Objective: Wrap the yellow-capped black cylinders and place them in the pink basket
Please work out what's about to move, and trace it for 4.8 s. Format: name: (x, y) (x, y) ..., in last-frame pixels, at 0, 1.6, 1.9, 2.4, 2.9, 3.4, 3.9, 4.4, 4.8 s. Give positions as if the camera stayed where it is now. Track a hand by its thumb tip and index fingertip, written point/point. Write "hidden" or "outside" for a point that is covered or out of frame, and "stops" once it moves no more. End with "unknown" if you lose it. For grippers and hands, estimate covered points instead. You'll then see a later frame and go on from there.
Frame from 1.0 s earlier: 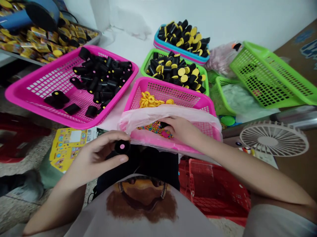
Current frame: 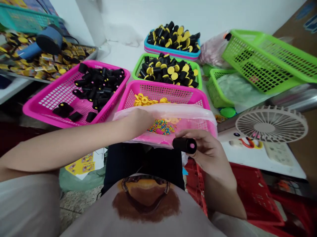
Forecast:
black cylinder: hidden hidden hidden hidden hidden (191, 133) (197, 132) (164, 139) (139, 142)
black cylinder: (184, 145) (189, 146) (189, 148) (189, 149) (204, 156) (209, 154) (217, 149) (176, 138) (152, 138)
right hand: (186, 148)/(183, 138) (189, 152)/(191, 140) (190, 153)/(189, 140) (189, 155)/(189, 142) (202, 161)/(205, 149) (208, 159)/(209, 147) (214, 154)/(223, 143) (174, 143)/(180, 131) (157, 140)/(155, 137)

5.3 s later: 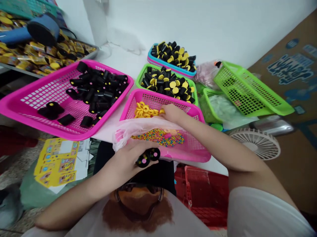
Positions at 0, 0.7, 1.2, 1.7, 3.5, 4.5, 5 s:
black cylinder: (144, 160) (144, 164) (155, 164) (154, 166) (138, 159) (154, 166) (155, 169)
black cylinder: (155, 154) (158, 160) (168, 161) (168, 165) hidden hidden hidden
yellow flip cap: (162, 112) (187, 141) (174, 160) (168, 162) hidden hidden hidden
yellow flip cap: hidden hidden hidden hidden (175, 131) (160, 168) (158, 171)
left hand: (153, 159)/(158, 148) (161, 167)/(163, 154) (173, 173)/(167, 146) (172, 173)/(164, 150) (153, 161)/(148, 140) (163, 176)/(157, 154) (157, 155)/(152, 151)
right hand: (161, 114)/(161, 113) (196, 137)/(188, 135) (177, 158)/(174, 156) (162, 175)/(166, 156) (176, 139)/(179, 139) (171, 173)/(166, 170) (159, 176)/(163, 166)

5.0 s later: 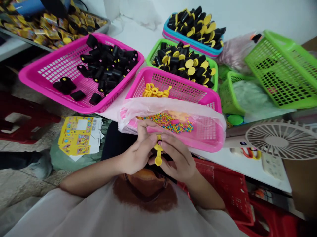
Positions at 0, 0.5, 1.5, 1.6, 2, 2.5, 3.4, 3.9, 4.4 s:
black cylinder: (156, 148) (167, 158) (179, 70) hidden hidden hidden hidden hidden hidden
yellow flip cap: (158, 150) (164, 154) (175, 71) hidden hidden hidden hidden hidden hidden
translucent plastic bag of colorful beads: (171, 118) (171, 118) (171, 118) (171, 118) (167, 118) (168, 128) (164, 112) (154, 112) (175, 109)
left hand: (159, 134)/(155, 132) (170, 138)/(162, 141) (146, 152)/(142, 154) (146, 153)/(144, 159) (127, 125)/(121, 101) (145, 156)/(165, 152) unknown
right hand: (159, 156)/(164, 144) (164, 162)/(170, 148) (174, 76)/(177, 60) (202, 41)/(216, 12) (217, 133)/(217, 130) (219, 143)/(203, 138) (160, 129)/(146, 124) (159, 105)/(157, 105) (176, 85)/(168, 92)

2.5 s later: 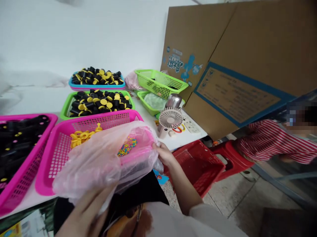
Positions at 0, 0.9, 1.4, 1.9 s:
translucent plastic bag of colorful beads: (108, 161) (95, 153) (90, 157) (105, 143)
right hand: (151, 143)/(148, 145) (101, 168)/(86, 174) (93, 147)/(93, 148) (93, 128)/(94, 134)

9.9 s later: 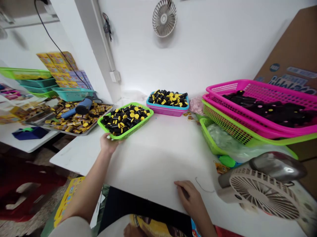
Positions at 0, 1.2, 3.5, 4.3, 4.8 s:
green basket of yellow-capped cylinders: (125, 120) (123, 107) stops
blue basket of yellow-capped cylinders: (168, 100) (168, 100) (168, 95) (165, 108) (162, 122)
left hand: (110, 129)/(114, 128) (132, 110)/(134, 112) (167, 92)/(165, 94) unknown

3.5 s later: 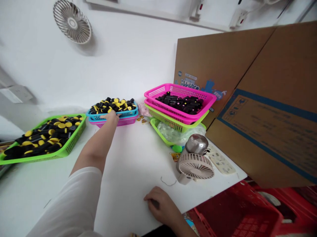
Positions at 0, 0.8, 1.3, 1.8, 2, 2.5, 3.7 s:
blue basket of yellow-capped cylinders: (113, 108) (110, 125) (106, 145) (114, 183) (115, 183) (130, 167) (130, 170)
right hand: (150, 204)/(142, 202) (151, 200)/(143, 201) (149, 200)/(144, 200) (164, 180)/(160, 168) (164, 179)/(158, 167) (159, 199)/(167, 181) (159, 206)/(161, 196)

